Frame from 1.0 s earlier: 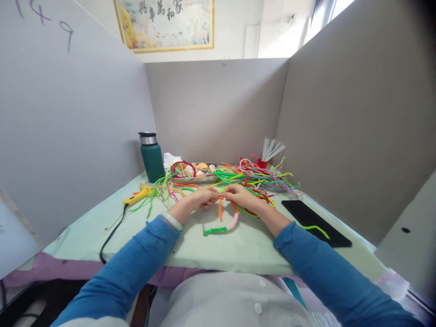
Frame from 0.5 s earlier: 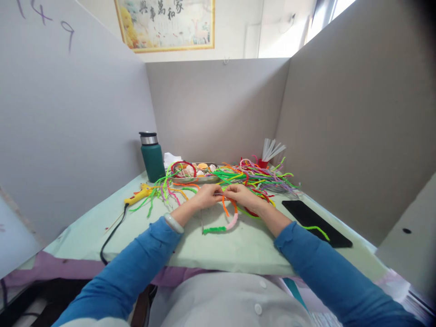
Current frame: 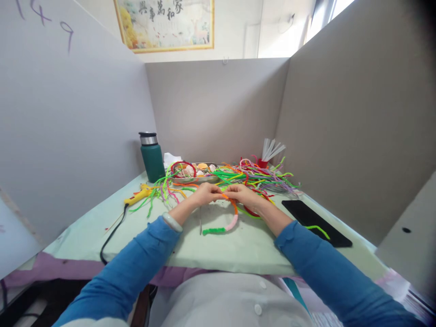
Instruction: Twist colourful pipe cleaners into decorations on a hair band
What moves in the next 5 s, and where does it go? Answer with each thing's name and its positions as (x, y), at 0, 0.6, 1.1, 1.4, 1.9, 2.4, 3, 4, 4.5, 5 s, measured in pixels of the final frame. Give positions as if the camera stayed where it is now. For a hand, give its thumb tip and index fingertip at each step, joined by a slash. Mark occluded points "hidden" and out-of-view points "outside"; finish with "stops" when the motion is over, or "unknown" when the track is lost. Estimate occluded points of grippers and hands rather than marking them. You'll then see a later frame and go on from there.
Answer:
left hand: (226, 196)/(221, 199) (226, 192)/(223, 200) (224, 189)/(218, 196) (224, 188)/(221, 197) (221, 186)/(217, 188) (220, 190)/(222, 189) (222, 189)/(224, 189) (223, 192)/(223, 195) stops

